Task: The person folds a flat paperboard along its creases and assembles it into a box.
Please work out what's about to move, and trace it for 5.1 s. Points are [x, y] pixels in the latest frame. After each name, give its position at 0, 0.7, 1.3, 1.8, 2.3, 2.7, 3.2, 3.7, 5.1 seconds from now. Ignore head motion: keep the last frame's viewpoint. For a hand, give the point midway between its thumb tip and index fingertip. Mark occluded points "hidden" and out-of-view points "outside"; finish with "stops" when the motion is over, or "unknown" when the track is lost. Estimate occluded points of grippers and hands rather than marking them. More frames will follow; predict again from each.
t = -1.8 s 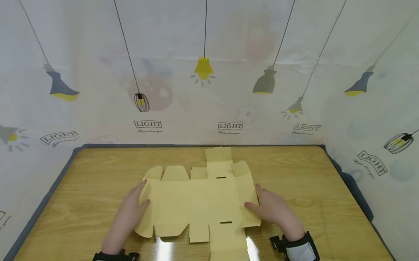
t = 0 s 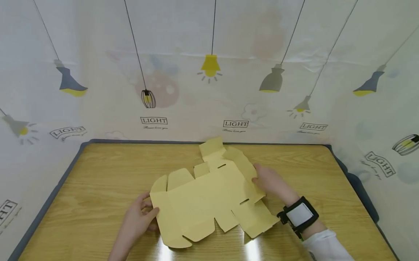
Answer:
yellow paperboard box blank: [211, 195] [211, 195] [210, 198] [211, 199] [214, 203] [214, 203] [214, 204] [216, 202] [219, 202]
left hand: [158, 196] [154, 185] [161, 183] [162, 191] [169, 212] [171, 203] [181, 192] [187, 207] [178, 193]
right hand: [250, 171] [260, 179] [264, 204] [266, 202] [266, 181] [269, 179] [269, 193] [266, 182] [263, 177]

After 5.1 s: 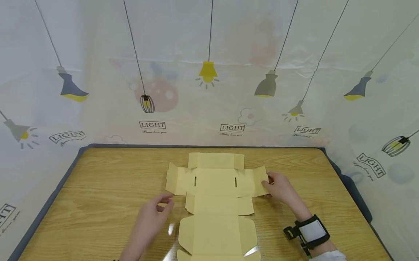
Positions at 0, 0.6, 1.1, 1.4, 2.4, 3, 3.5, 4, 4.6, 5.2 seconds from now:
left hand: [177, 196] [169, 177] [171, 179] [170, 180] [170, 180] [171, 180] [171, 181] [173, 180] stops
right hand: [260, 179] [259, 177] [258, 179] [259, 178] [229, 160] [226, 158] [229, 156] [231, 159] [234, 164] [234, 169]

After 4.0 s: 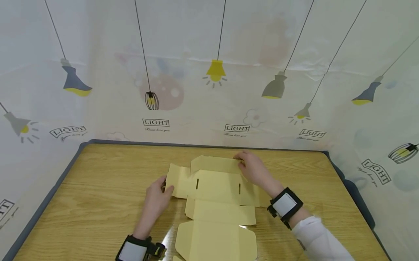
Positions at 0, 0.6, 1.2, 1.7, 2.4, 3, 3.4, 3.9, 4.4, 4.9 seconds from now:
yellow paperboard box blank: [217, 209] [216, 209] [216, 210] [214, 210] [214, 213] [214, 216] [213, 217] [213, 220] [220, 212] [217, 209]
left hand: [175, 179] [176, 178] [178, 178] [178, 178] [186, 174] [191, 181] [195, 185] [195, 187] [197, 193] [196, 197]
right hand: [235, 160] [238, 166] [238, 170] [239, 172] [237, 172] [234, 174] [234, 177] [234, 180] [244, 173] [241, 174]

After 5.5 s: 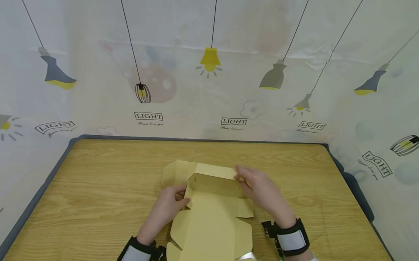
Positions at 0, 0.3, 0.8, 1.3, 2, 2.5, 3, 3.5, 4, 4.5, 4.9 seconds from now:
left hand: [192, 192] [191, 192] [192, 192] [192, 192] [190, 185] [188, 182] [190, 184] [193, 189] stops
right hand: [236, 173] [234, 177] [232, 181] [231, 187] [229, 186] stops

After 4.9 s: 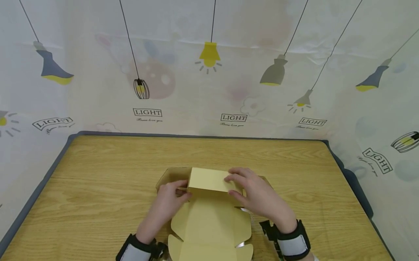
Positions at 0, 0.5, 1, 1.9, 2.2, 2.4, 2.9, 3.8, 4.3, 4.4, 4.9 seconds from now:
left hand: [192, 186] [186, 192] [183, 193] [174, 177] [174, 179] [173, 183] [172, 187] [177, 193] [175, 195] stops

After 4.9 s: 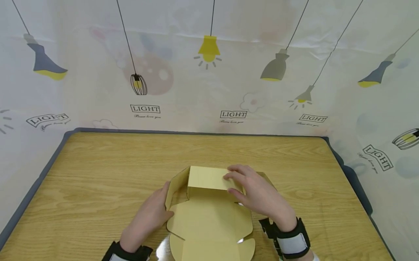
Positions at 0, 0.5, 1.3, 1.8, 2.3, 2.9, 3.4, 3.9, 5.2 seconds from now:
left hand: [173, 193] [177, 196] [189, 185] [193, 179] [194, 177] [191, 178] [188, 181] stops
right hand: [226, 183] [227, 182] [227, 182] [227, 181] [225, 182] [222, 184] [220, 186] stops

